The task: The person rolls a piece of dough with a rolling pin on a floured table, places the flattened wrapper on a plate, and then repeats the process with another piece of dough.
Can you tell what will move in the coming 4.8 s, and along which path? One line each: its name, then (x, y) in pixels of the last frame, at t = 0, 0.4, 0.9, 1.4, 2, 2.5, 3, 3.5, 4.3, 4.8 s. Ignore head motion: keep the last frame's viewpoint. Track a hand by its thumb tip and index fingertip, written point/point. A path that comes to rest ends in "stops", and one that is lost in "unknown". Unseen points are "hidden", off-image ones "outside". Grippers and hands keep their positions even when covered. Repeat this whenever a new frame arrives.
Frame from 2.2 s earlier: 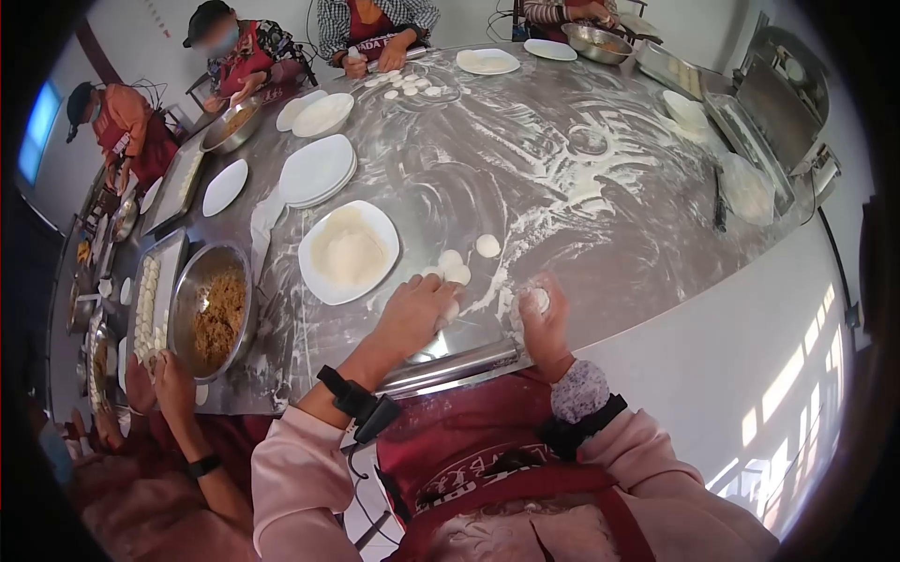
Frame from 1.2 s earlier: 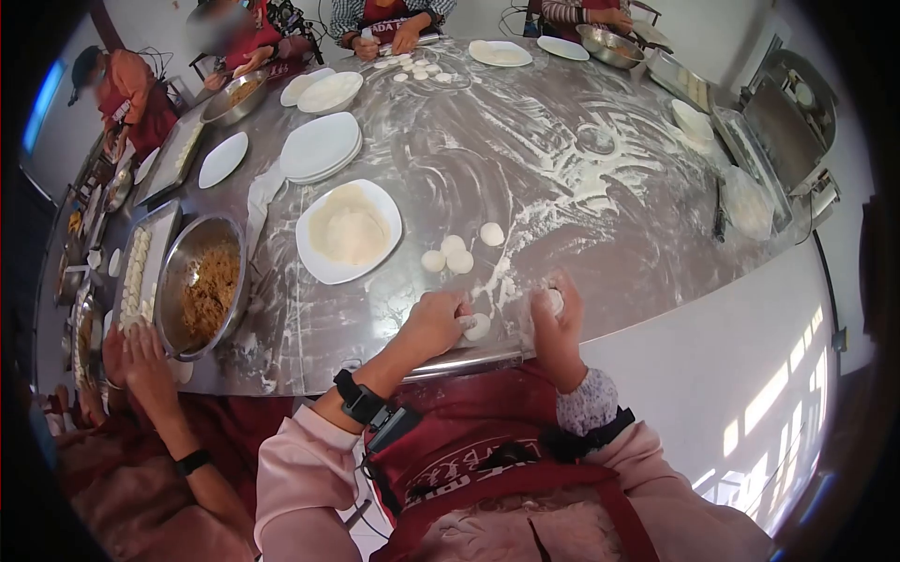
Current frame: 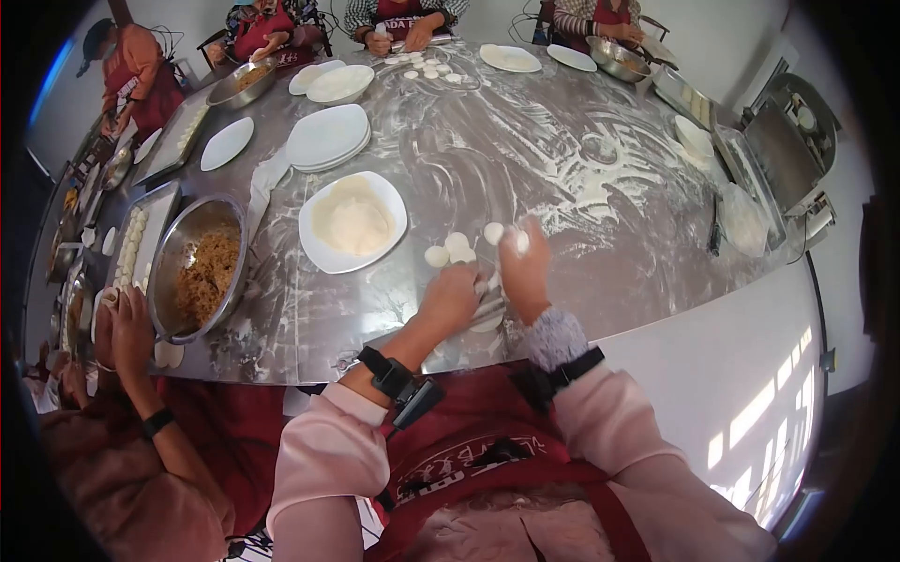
steel rolling pin with white handle: (457, 320) (454, 316) (456, 321) (455, 331) (458, 356) (455, 350) (452, 344) (454, 339) (441, 355) (442, 345)
round piece of dough: (485, 318) (479, 318) (476, 318) (476, 307) (466, 317) (466, 315) (469, 313) (469, 309) (466, 318) (346, 219)
left hand: (481, 284)/(476, 278) (479, 281)/(476, 277) (471, 283)/(472, 276) (470, 288)/(471, 283) (455, 297)/(459, 290) (457, 301)/(460, 295) (459, 299)/(462, 293) (462, 299)/(464, 288) (463, 312)/(465, 296) (421, 247)/(421, 237)
right hand: (509, 232)/(513, 226) (502, 227)/(510, 223) (507, 234)/(512, 229) (515, 249)/(522, 244) (534, 284)/(538, 282) (529, 277)/(533, 274) (528, 275)/(534, 271) (521, 261)/(527, 256) (533, 282)/(539, 276) (527, 265)/(533, 263)

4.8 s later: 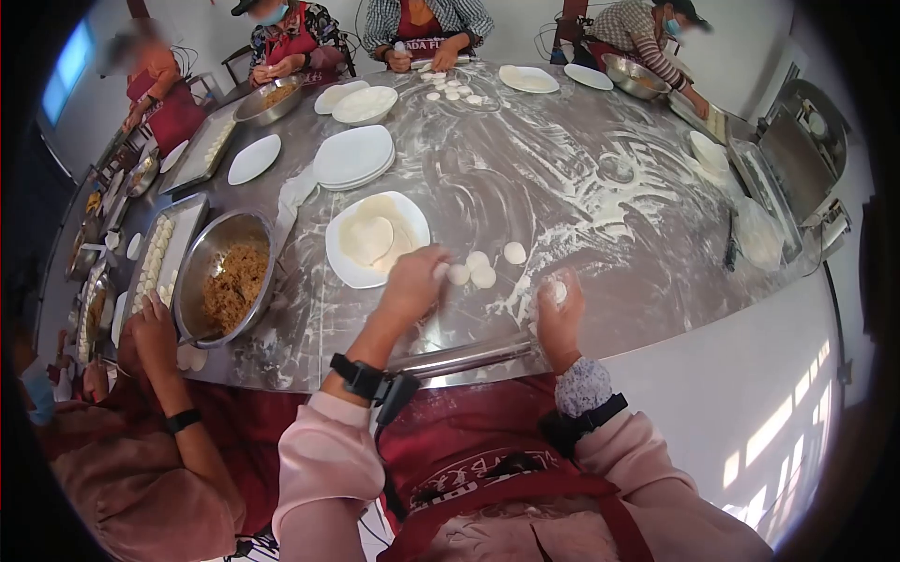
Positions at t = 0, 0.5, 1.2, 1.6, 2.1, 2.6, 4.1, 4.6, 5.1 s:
steel rolling pin with white handle: (461, 358) (469, 363) (474, 370) (473, 363) (476, 366) (474, 356) (474, 340) (467, 338) (468, 336)
round piece of dough: (457, 274) (474, 335) (489, 339) (489, 337) (494, 335) (498, 329) (492, 336) stops
left hand: (443, 265)/(443, 255) (472, 329)/(473, 319) (487, 327)/(482, 322) (482, 322)/(477, 317) (479, 326)/(479, 319) (489, 323)/(487, 316) (488, 308)/(488, 304) (491, 311)/(493, 303) (491, 306)/(494, 299)
right hand: (543, 283)/(549, 281) (548, 289)/(553, 287) (550, 301)/(556, 296) (545, 290)/(556, 281) (543, 292)/(548, 289) (540, 289)/(547, 285) (528, 256)/(536, 251) stops

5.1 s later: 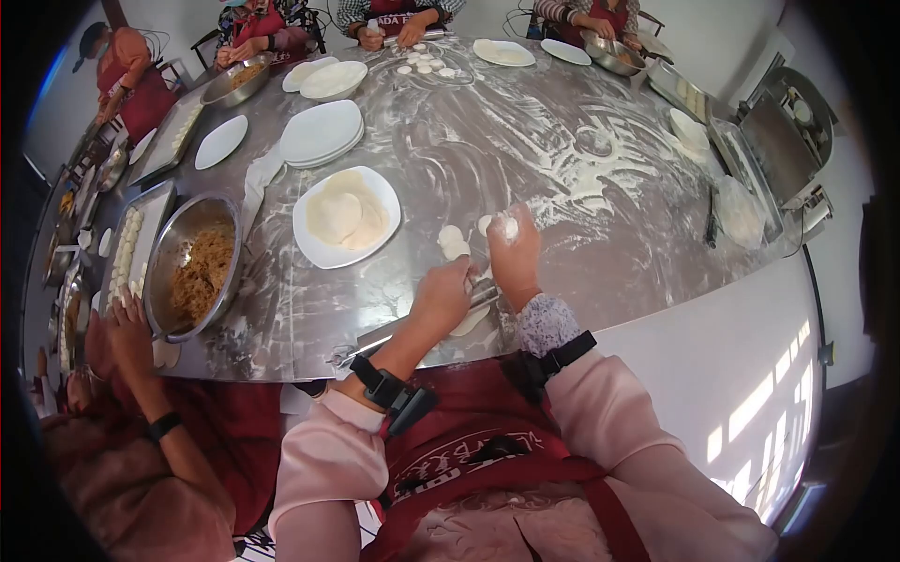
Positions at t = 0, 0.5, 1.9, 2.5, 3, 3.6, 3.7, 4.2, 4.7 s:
steel rolling pin with white handle: (443, 315) (449, 321) (447, 343) (456, 343) (450, 343) (443, 315) (450, 322) (450, 327) (452, 342)
round piece of dough: (468, 313) (469, 319) (335, 214) stops
round piece of dough: (456, 250) (456, 250) (449, 283) (490, 277) (470, 315) (472, 294) (472, 290) (472, 299) (470, 308)
left hand: (466, 282)/(469, 275) (469, 283)/(472, 274) (442, 289)/(454, 275) (489, 267)/(483, 260) (468, 306)/(461, 300) (465, 280)/(457, 274) (469, 280)/(464, 273) (460, 288)/(457, 282) (459, 291)/(459, 285)
right hand: (500, 222)/(508, 217) (500, 233)/(509, 225) (527, 263)/(533, 261) (530, 275)/(533, 272) (522, 261)/(526, 255) (493, 217)/(504, 206) (504, 235)/(512, 226) (511, 246)/(520, 244) (520, 265)/(527, 255)

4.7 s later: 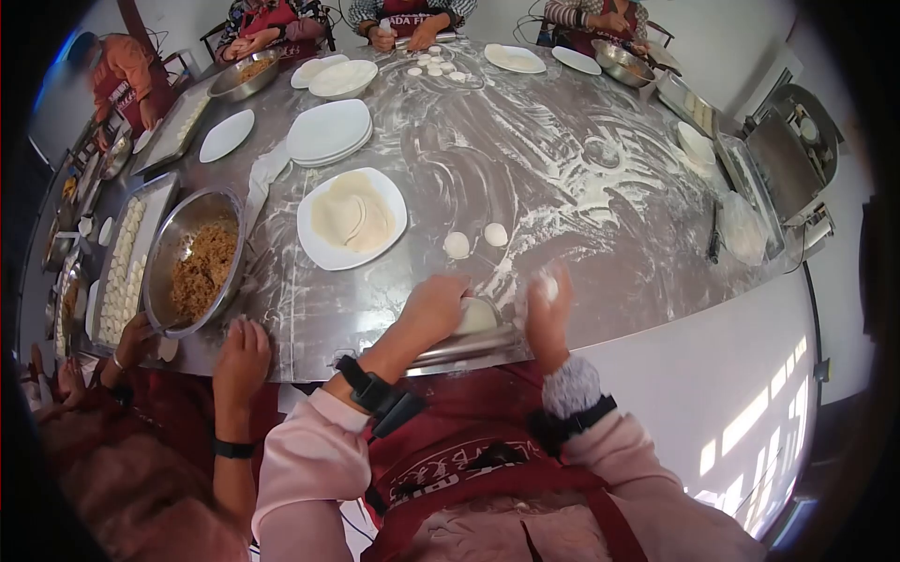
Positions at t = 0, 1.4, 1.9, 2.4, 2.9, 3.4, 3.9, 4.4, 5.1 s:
steel rolling pin with white handle: (456, 350) (453, 350) (455, 356) (452, 350) (454, 344) (454, 331) (435, 353) (453, 347) (455, 360)
round piece of dough: (474, 316) (469, 313) (464, 318) (468, 315) (468, 310) (470, 313) (390, 241) (356, 219) (356, 219)
round piece of dough: (456, 244) (456, 244) (456, 244) (456, 244) (456, 244) (456, 244) (456, 244) (469, 275) (473, 321)
left hand: (464, 299)/(464, 293) (456, 296)/(461, 287) (453, 297)/(459, 289) (456, 305)/(461, 297) (460, 300)/(464, 291) (462, 299)/(466, 290) (361, 235)/(351, 213) (454, 272)/(465, 261) (468, 311)/(463, 305)
right hand: (527, 276)/(534, 266) (528, 276)/(535, 266) (533, 280)/(539, 277) (532, 284)/(539, 272) (523, 269)/(528, 267) (517, 250)/(526, 246) (536, 280)/(541, 274) (529, 274)/(533, 271) (540, 286)/(542, 287)

